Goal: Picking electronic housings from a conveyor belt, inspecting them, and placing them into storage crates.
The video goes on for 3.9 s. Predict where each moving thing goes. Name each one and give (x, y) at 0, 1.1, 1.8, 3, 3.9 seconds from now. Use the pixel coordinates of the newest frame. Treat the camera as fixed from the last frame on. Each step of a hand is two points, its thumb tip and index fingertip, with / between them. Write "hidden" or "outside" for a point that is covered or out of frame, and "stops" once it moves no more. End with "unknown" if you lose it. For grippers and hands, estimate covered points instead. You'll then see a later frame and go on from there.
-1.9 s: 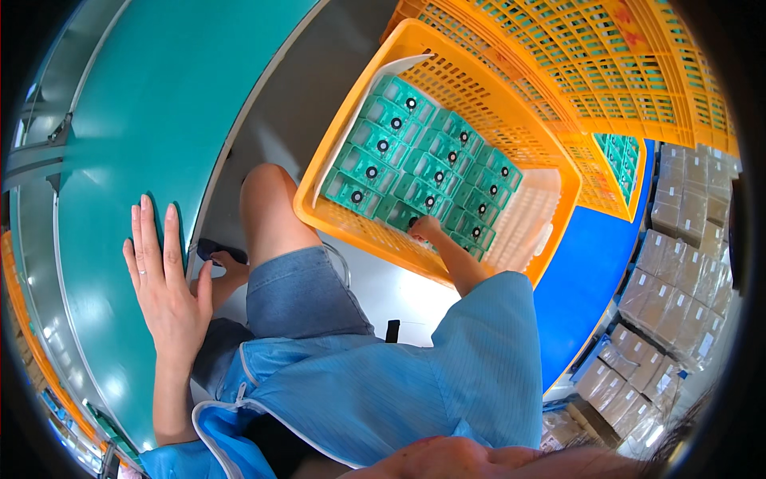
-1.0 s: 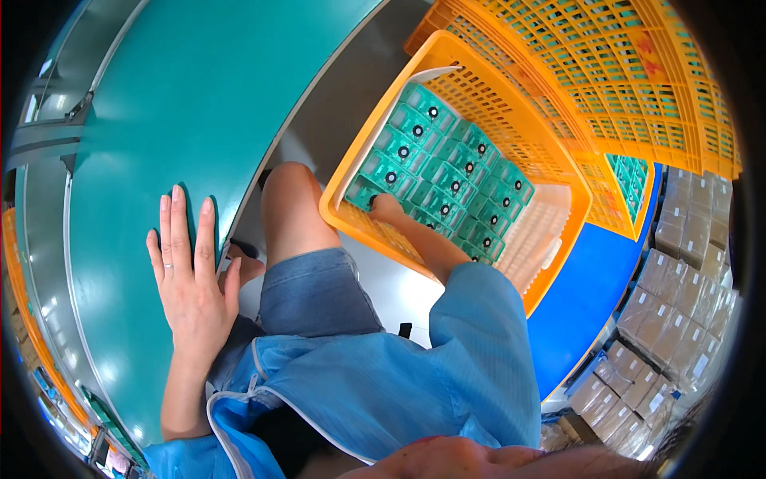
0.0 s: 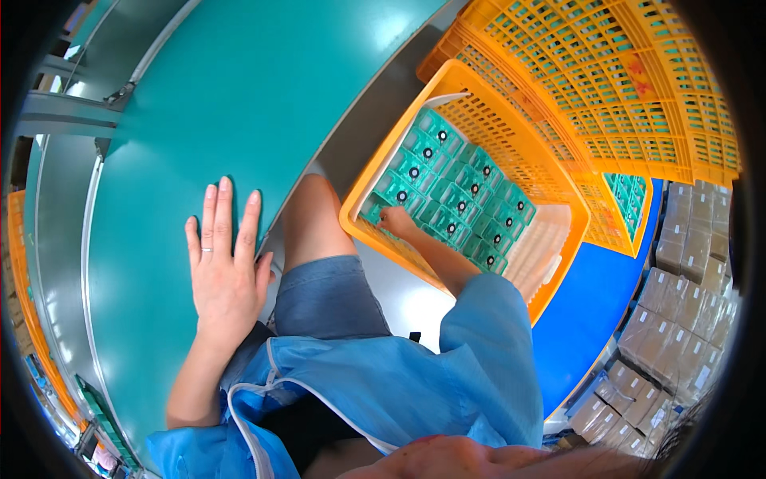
white foam sheet: hidden outside outside (122, 331) (470, 194)
left hand: (258, 258)/(248, 195) outside outside (242, 407)/(243, 396) (246, 306)/(243, 268)
right hand: (380, 223)/(381, 219) (170, 293)/(160, 298) (181, 270)/(173, 274) (213, 259)/(212, 225) (530, 262)/(556, 248)

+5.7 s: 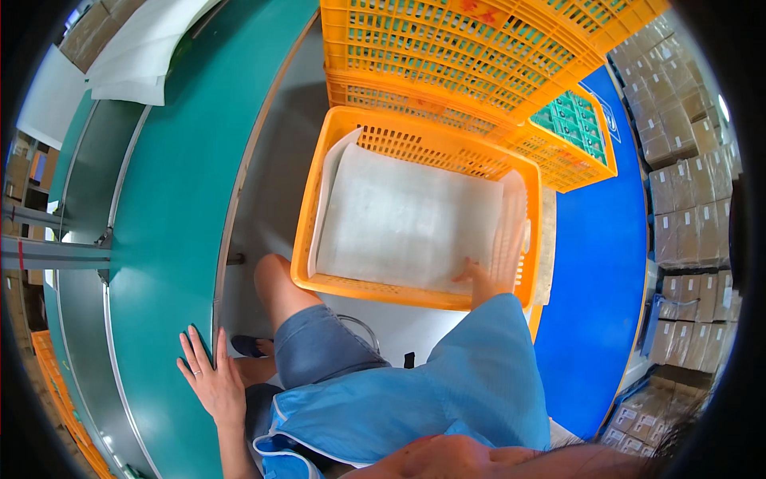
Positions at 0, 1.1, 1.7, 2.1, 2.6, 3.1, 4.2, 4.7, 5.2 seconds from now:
white foam sheet: (416, 223) (412, 217) (431, 217) (412, 219) (397, 217) (276, 294) hidden hidden hidden
left hand: (224, 362)/(215, 331) (239, 371)/(230, 341) (247, 363)/(237, 333) (240, 376)/(231, 350) (239, 372)/(226, 344) (264, 352)/(235, 314) (147, 402)/(130, 391) stops
right hand: (455, 279)/(472, 255) (346, 221)/(347, 194) (353, 186)/(354, 180) (352, 194)/(350, 187) (325, 214)/(322, 199) (294, 169)/(286, 158) (153, 402)/(149, 400) stops

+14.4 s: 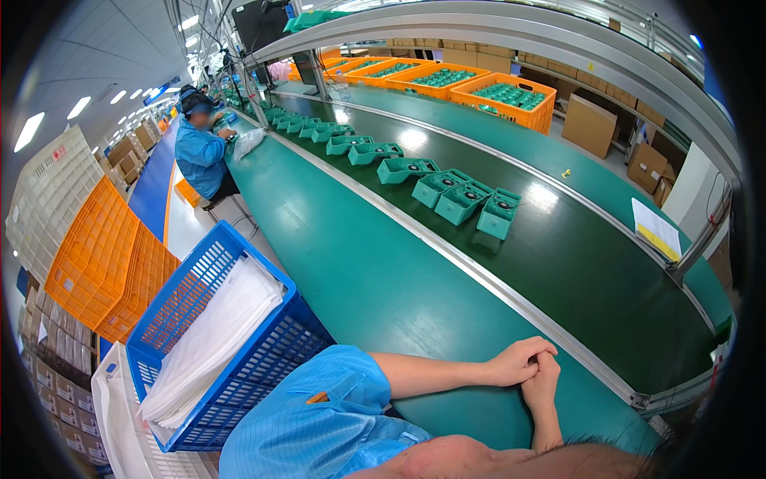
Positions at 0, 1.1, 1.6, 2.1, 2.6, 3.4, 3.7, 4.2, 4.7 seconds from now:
green plastic housing with black fan: (498, 213) (498, 213) (498, 213) (498, 213) (498, 213) (539, 235) (556, 244) (606, 380) (592, 346)
left hand: (536, 365)/(552, 353) (535, 365)/(552, 353) (535, 365)/(552, 353) (535, 365)/(552, 353) (534, 363)/(551, 352) (527, 262)/(530, 241) (534, 259)/(529, 247) (514, 337)/(517, 328) (518, 307)/(517, 259)
right hand: (524, 361)/(529, 356) (524, 361)/(528, 355) (523, 362)/(528, 355) (525, 359)/(529, 356) (523, 360)/(527, 356) (525, 351)/(528, 345) (527, 346)/(528, 343) (611, 348)/(592, 338) (579, 351)/(570, 341)

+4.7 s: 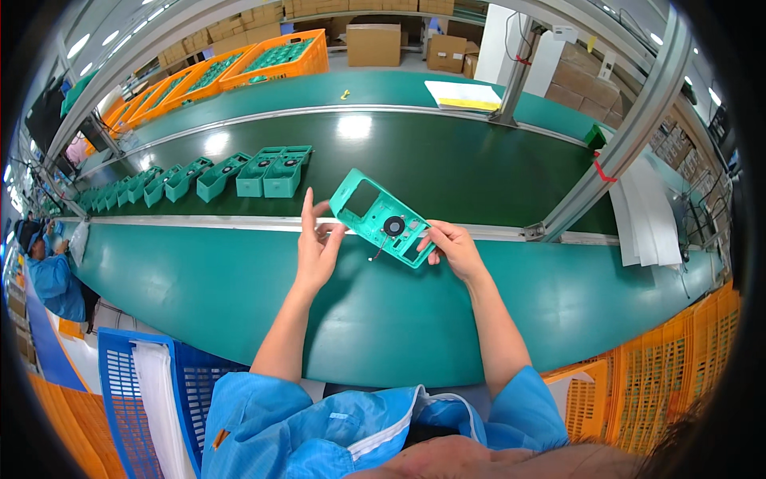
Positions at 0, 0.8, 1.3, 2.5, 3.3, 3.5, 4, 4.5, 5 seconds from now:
green plastic housing with black fan: (383, 219) (360, 220) (381, 228) (534, 268) (536, 279) stops
green plastic housing with black fan: (286, 171) (286, 171) (286, 171) (344, 157) (397, 255) (395, 249) (387, 231) (392, 240) (422, 258)
left hand: (342, 229)/(312, 192) (351, 239)/(313, 190) (354, 247)/(332, 193) (344, 199)/(332, 188) (348, 260)/(350, 243) (346, 256)/(352, 238) (345, 259)/(337, 221) (350, 254)/(326, 196) (387, 261)/(379, 215)
right hand: (430, 229)/(417, 226) (408, 254)/(399, 239) (415, 252)/(406, 256) (555, 273)/(557, 265) (440, 266)/(425, 256) (429, 279)/(425, 258) (425, 269)/(424, 257) (421, 268)/(408, 274) (450, 283)/(457, 286)

